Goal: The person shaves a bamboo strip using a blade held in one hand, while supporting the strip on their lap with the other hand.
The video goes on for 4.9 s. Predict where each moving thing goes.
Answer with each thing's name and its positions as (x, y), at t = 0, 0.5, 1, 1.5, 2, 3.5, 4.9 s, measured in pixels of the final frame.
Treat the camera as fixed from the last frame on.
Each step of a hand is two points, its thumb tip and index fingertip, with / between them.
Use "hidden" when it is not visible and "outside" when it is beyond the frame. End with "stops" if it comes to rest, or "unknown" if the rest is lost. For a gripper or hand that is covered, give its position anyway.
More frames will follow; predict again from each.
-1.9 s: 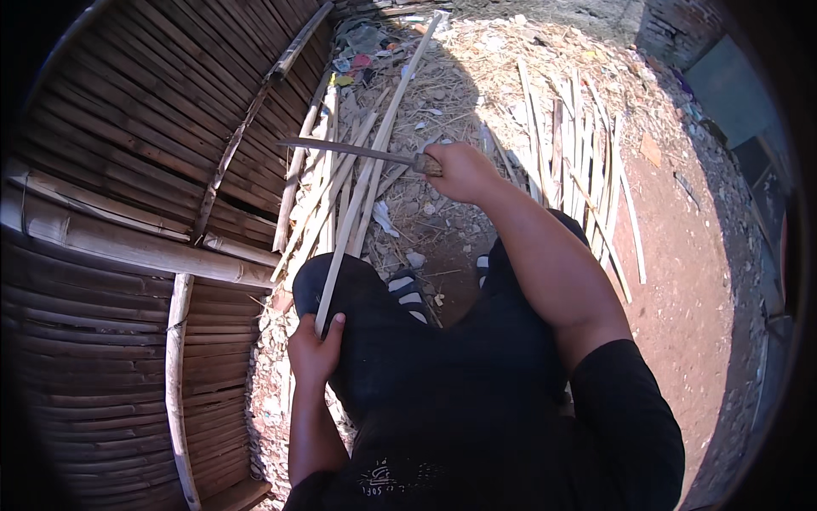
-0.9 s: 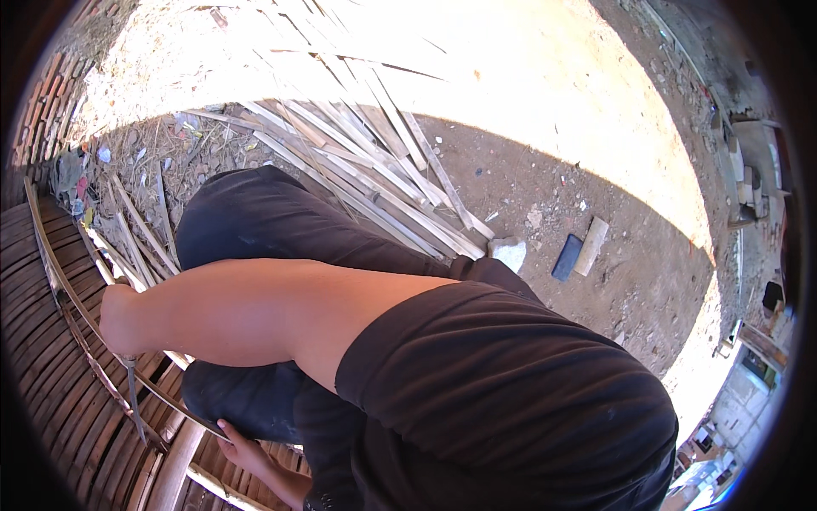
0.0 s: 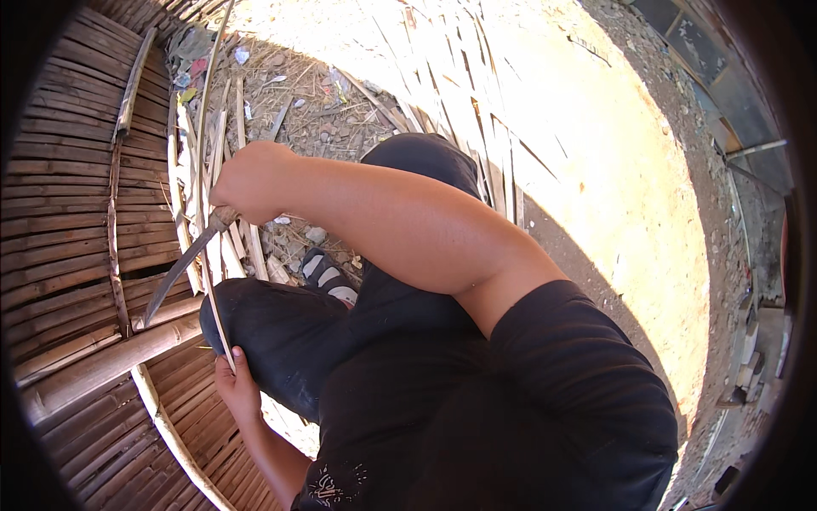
long knife with wooden handle: (186, 257) (214, 280) (222, 274) (211, 263) (196, 204) (221, 255) (197, 116)
long pale bamboo strip: (199, 185) (205, 211) (213, 201) (207, 197) (207, 189) (204, 183) (236, 183)
left hand: (233, 347)/(244, 354) (246, 344)/(254, 360) (251, 341)/(256, 355) stops
right hand: (255, 205)/(240, 206) (265, 215)/(249, 201) (275, 206)/(261, 195) (268, 206)/(252, 194) (266, 178)/(255, 160) (273, 204)/(259, 190) (237, 198)/(246, 180)

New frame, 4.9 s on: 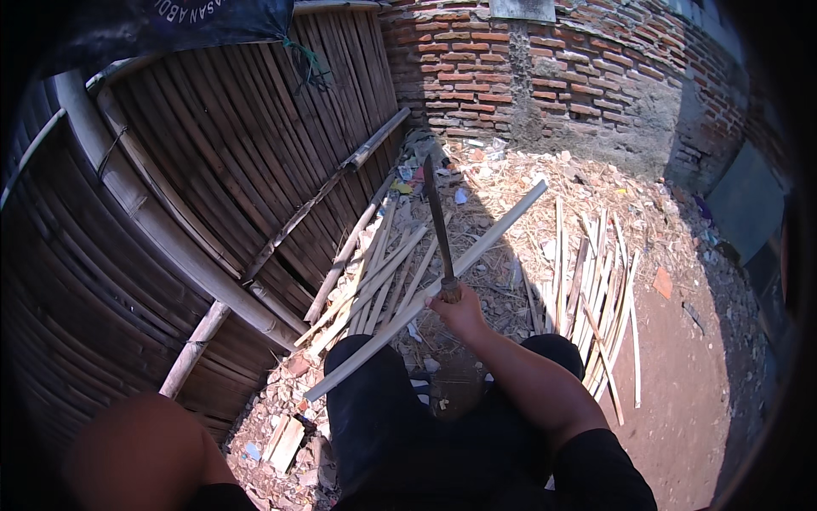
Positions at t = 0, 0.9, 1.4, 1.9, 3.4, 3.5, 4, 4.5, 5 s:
long knife with wooden handle: (440, 230) (442, 224) (419, 225) (397, 311) (384, 330) (378, 336) (380, 336) (410, 282) (431, 250)
long pale bamboo strip: (431, 291) (434, 286) (437, 269) (416, 276) (416, 286) (413, 284) (409, 289) stops
right hand: (427, 301)/(437, 295) (426, 297)/(437, 294) (417, 299)/(428, 291) (461, 317)/(458, 302) (453, 324)/(450, 310) (449, 325)/(446, 312) (452, 330)/(445, 314) (464, 306)/(468, 292) (474, 291)/(478, 277)

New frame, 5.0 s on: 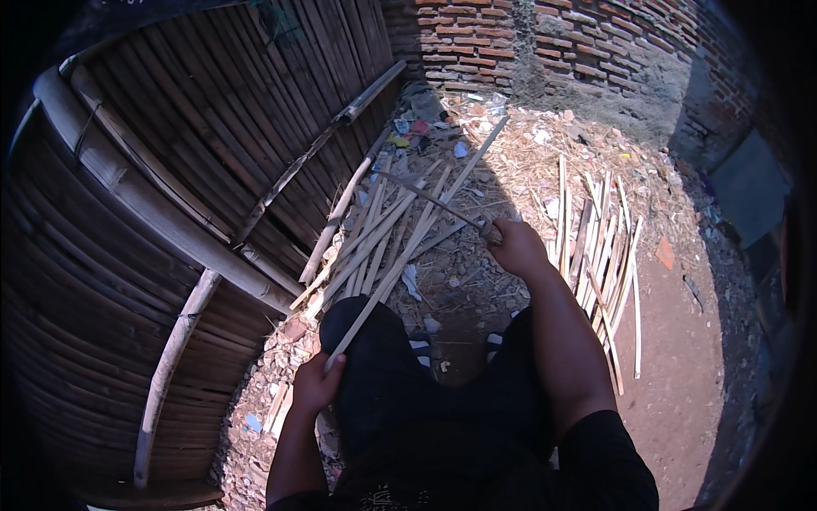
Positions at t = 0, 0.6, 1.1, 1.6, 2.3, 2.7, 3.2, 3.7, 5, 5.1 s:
long knife with wooden handle: (440, 204) (422, 226) (383, 300) (410, 236) (407, 256) (443, 206) (394, 280) (391, 280) (434, 213) (406, 252)
right hand: (485, 249)/(490, 234) (477, 260)/(478, 241) (457, 295)/(451, 277) (471, 268)/(475, 254) (471, 276)/(469, 261) (484, 251)/(489, 237) (461, 285)/(459, 267) (464, 286)/(459, 272) (483, 256)/(487, 241) (467, 276)/(469, 260)

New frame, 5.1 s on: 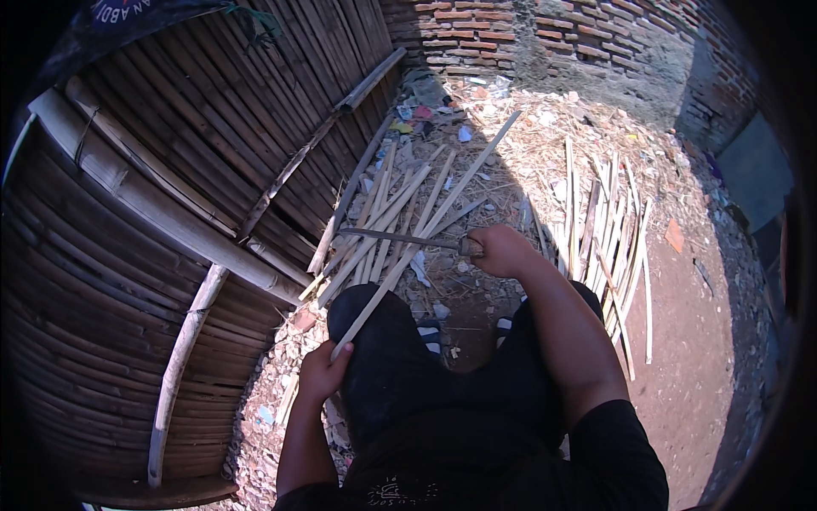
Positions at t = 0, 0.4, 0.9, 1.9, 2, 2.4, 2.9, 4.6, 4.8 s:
long knife with wooden handle: (411, 239) (440, 195) (391, 286) (445, 191) (454, 189) (383, 288) (403, 241) (390, 279) (481, 181)
right hand: (473, 261)/(475, 245) (487, 238)/(493, 225) (462, 279)/(458, 265) (489, 233)/(496, 221) (493, 231)/(500, 219) (458, 278)/(452, 264) (466, 264)/(467, 248) (463, 276)/(457, 260) (496, 230)/(503, 213)

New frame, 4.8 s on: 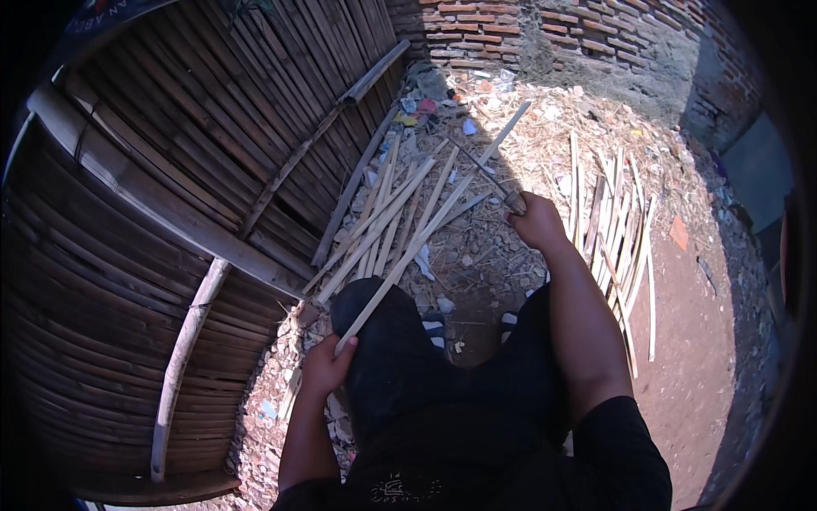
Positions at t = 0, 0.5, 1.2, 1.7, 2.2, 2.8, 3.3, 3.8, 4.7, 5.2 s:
long knife with wooden handle: (486, 174) (401, 268) (404, 259) (425, 228) (477, 164) (438, 196) (394, 269) (460, 176) (426, 220) (481, 174)
right hand: (501, 223)/(508, 207) (469, 277)/(467, 254) (470, 275)/(468, 248) (480, 264)/(481, 241) (497, 225)/(507, 209) (482, 243)/(489, 222) (464, 287)/(460, 263) (493, 234)/(500, 215) (479, 259)/(482, 234) (497, 223)/(506, 204)

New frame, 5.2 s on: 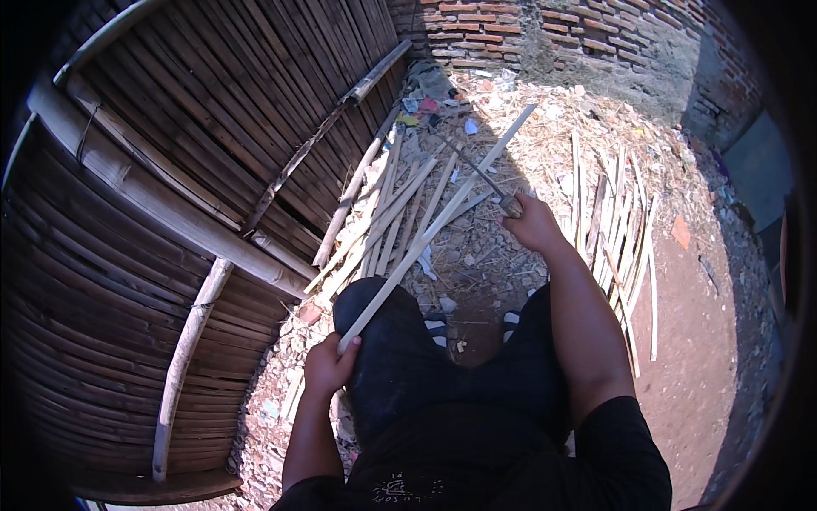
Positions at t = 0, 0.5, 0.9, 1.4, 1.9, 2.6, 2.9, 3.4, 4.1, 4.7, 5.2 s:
long knife with wooden handle: (481, 174) (392, 270) (463, 181) (421, 233) (399, 270) (410, 242) (415, 234) (408, 252) (435, 209) (482, 176) (406, 258)
right hand: (497, 222)/(506, 204) (459, 281)/(458, 261) (488, 231)/(494, 212) (481, 253)/(484, 234) (466, 277)/(465, 259) (471, 265)/(471, 246) (473, 255)/(477, 238) (470, 272)/(469, 250) (480, 251)/(481, 230) (498, 223)/(507, 204) (470, 271)/(470, 249)

